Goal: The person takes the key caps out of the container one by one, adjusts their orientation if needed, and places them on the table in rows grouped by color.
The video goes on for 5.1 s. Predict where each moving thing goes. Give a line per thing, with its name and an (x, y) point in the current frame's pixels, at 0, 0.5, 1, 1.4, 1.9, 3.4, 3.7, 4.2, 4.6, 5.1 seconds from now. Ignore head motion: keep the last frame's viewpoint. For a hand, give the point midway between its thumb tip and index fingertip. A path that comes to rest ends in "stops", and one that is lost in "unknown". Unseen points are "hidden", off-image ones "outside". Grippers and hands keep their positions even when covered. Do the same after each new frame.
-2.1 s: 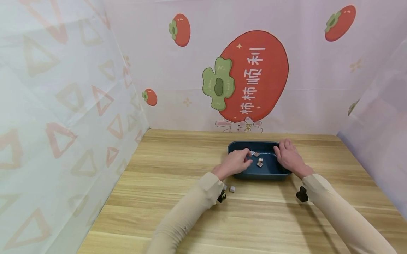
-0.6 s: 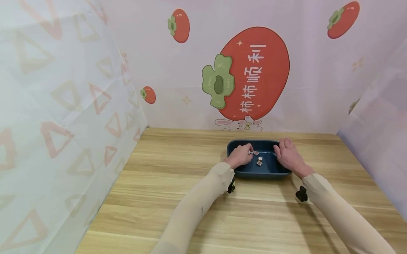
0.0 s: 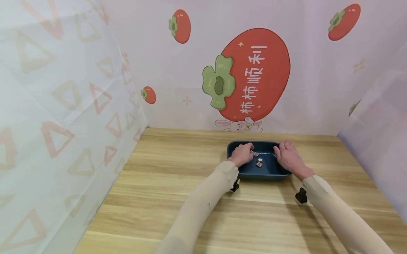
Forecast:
white key cap: hidden hidden hidden hidden (253, 153) (249, 151) (250, 150) (250, 148) (247, 150) (245, 156)
left hand: (254, 151) (255, 152) (254, 153) (253, 154) (254, 155) (251, 153) (252, 151) (254, 149) (250, 151) (248, 158)

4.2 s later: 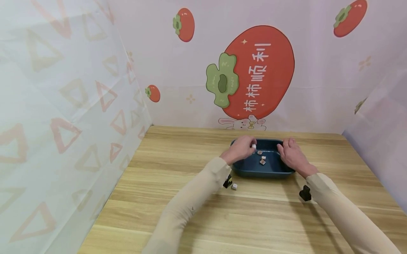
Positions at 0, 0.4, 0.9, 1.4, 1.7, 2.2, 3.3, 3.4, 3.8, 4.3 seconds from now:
white key cap: (254, 146) (251, 148) (249, 154) (251, 162) (252, 170) (248, 180) (246, 185) (246, 186) (244, 187) hidden
left hand: (257, 147) (253, 149) (251, 156) (253, 164) (255, 172) (250, 182) (247, 188) stops

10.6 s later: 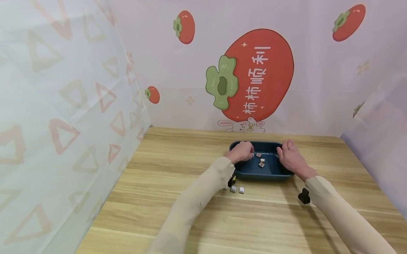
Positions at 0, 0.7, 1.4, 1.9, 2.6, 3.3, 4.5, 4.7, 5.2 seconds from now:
pink key cap: (252, 155) (249, 150) (243, 152) (239, 157) (232, 168) (224, 183) (217, 195) stops
left hand: (254, 155) (252, 152) (247, 154) (242, 158) (234, 170) (226, 185) (218, 198) (218, 198) (221, 195)

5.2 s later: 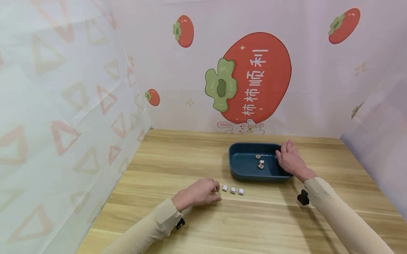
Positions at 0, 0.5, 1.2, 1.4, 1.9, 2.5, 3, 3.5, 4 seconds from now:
left hand: (220, 196) (226, 182) (237, 170) (241, 165) (246, 157) (254, 154) (256, 155) (258, 156) (261, 156)

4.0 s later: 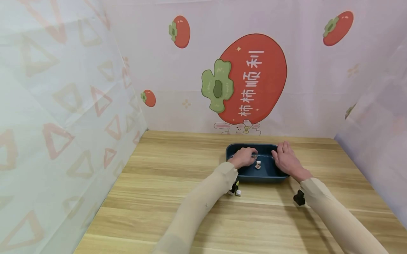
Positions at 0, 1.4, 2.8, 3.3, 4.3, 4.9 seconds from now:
pink key cap: (254, 157) hidden (244, 153) (242, 150) (240, 153) (236, 161)
left hand: (257, 156) (256, 161) (247, 155) (246, 151) (243, 154) (239, 162)

